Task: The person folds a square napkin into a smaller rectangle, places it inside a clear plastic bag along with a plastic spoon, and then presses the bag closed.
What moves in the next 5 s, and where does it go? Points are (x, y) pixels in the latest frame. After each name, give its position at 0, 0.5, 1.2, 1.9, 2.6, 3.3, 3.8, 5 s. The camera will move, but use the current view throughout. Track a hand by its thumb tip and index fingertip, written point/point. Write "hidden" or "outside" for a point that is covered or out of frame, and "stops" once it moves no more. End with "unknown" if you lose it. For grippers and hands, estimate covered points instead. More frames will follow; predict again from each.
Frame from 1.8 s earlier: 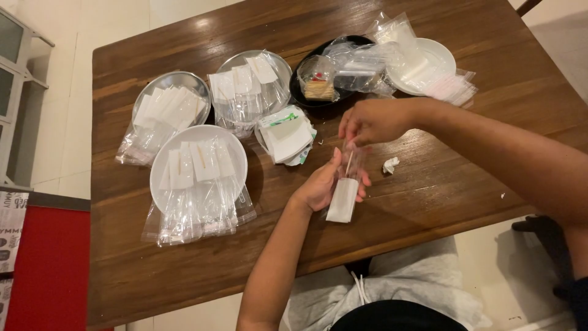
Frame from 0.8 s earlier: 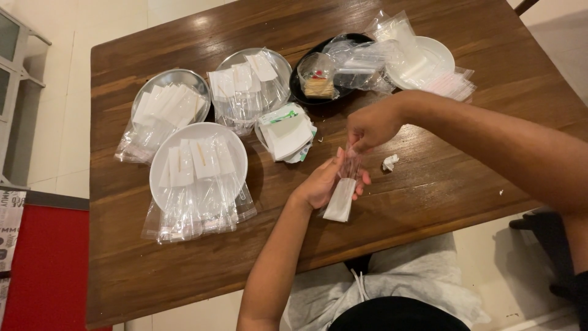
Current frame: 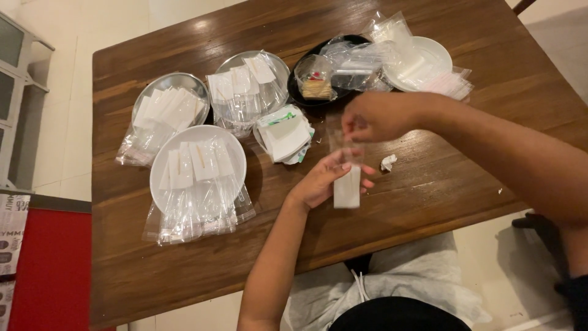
clear plastic bag with folded napkin: (346, 169) (339, 157) (331, 179) stops
crumpled white tissue: (388, 163) (383, 161) (345, 165) (326, 165) (327, 165) (318, 162) (326, 153) (328, 151)
clear plastic spoon: hidden hidden hidden (358, 63) (386, 67) (316, 166) (315, 169) (327, 161)
left hand: (351, 165)/(363, 151) (343, 163)/(355, 160) (331, 163)/(331, 145) (335, 159)/(340, 160) (337, 163)/(341, 159) (304, 149)/(325, 137) (309, 156)/(325, 141) (322, 172)/(327, 151)
right hand: (350, 141)/(350, 139) (371, 166)/(376, 141) (340, 174)/(350, 165) (364, 73)/(366, 77) (397, 73)/(397, 76) (327, 163)/(330, 144) (323, 158)/(321, 153) (331, 155)/(330, 152)

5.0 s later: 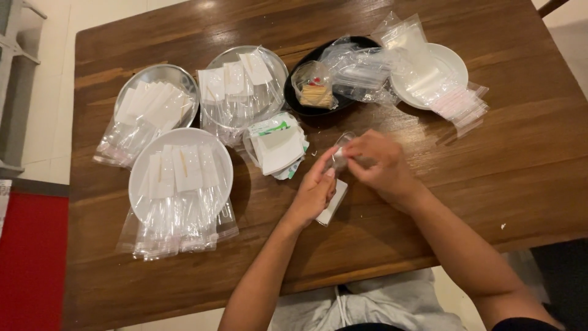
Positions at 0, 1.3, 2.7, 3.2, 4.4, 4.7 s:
crumpled white tissue: (340, 154) (375, 112) (356, 126) (351, 133) (335, 147) (336, 155)
left hand: (329, 173)/(337, 150) (325, 165)/(329, 139) (330, 167)/(333, 142) (330, 167)/(334, 143) (332, 171)/(341, 157) (333, 170)/(343, 157)
right hand: (342, 158)/(341, 155) (378, 116)/(382, 109) (359, 129)/(357, 133) (353, 137)/(353, 141) (337, 149)/(343, 157) (336, 157)/(338, 162)

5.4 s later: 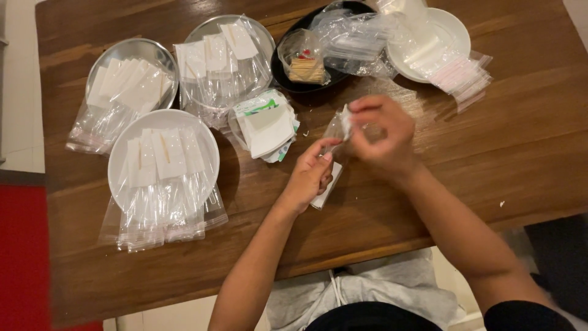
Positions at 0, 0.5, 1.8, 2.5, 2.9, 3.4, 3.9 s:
crumpled white tissue: (346, 120) (325, 143) (354, 122) (342, 119) (345, 110) (365, 98) (371, 96)
clear plastic spoon: (331, 143) (323, 155) (331, 138) (324, 135) (330, 139) (335, 140) (336, 139)
right hand: (350, 123)/(351, 122) (329, 145)/(328, 148) (356, 118)/(362, 119) (343, 120)/(344, 122) (346, 110)/(349, 114) (360, 95)/(370, 98) (372, 92)/(381, 87)

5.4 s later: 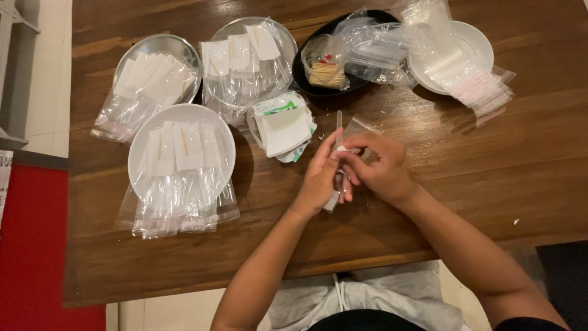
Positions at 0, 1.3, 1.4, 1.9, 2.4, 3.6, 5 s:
crumpled white tissue: (341, 151) (352, 130) (366, 118) (362, 123) (338, 149) (338, 146) (340, 135)
left hand: (336, 152)/(340, 129) (337, 156)/(347, 137) (341, 157)/(352, 137) (339, 157)/(349, 137) (332, 153)/(343, 133) stops
right hand: (335, 155)/(340, 144) (350, 136)/(348, 136) (364, 121)/(367, 120) (364, 125)/(364, 125) (338, 155)/(337, 153) (342, 152)/(342, 150) (340, 142)/(340, 140)

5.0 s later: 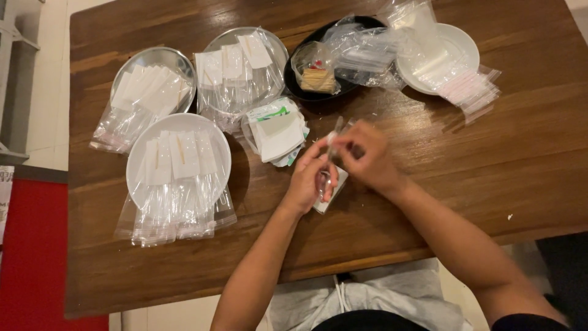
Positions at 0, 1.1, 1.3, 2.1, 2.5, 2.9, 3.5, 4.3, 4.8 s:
crumpled white tissue: (333, 139) (348, 122) (323, 150) (345, 128) (344, 130) (332, 142) (340, 132) (324, 151) (344, 122)
right hand: (333, 145)/(333, 143) (348, 129)/(349, 126) (319, 157)/(321, 154) (348, 135)/(346, 133) (345, 136)/(345, 135) (333, 147)/(334, 151) (340, 138)/(339, 137) (322, 157)/(323, 154) (345, 128)/(346, 127)

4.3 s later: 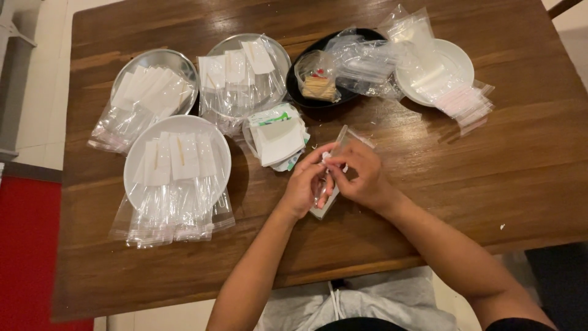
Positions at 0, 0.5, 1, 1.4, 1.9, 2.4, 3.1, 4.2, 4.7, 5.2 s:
crumpled white tissue: (326, 158) (346, 131) (328, 158) (327, 156) (348, 134) (328, 156) (331, 150) (345, 135) (342, 138) (327, 149)
right hand: (324, 164)/(325, 161) (347, 136)/(348, 135) (322, 164)/(325, 161) (324, 161)/(324, 160) (348, 140)/(349, 137) (325, 160)/(327, 160) (330, 155)/(330, 154) (347, 140)/(346, 139) (342, 144)/(341, 144) (324, 156)/(324, 154)

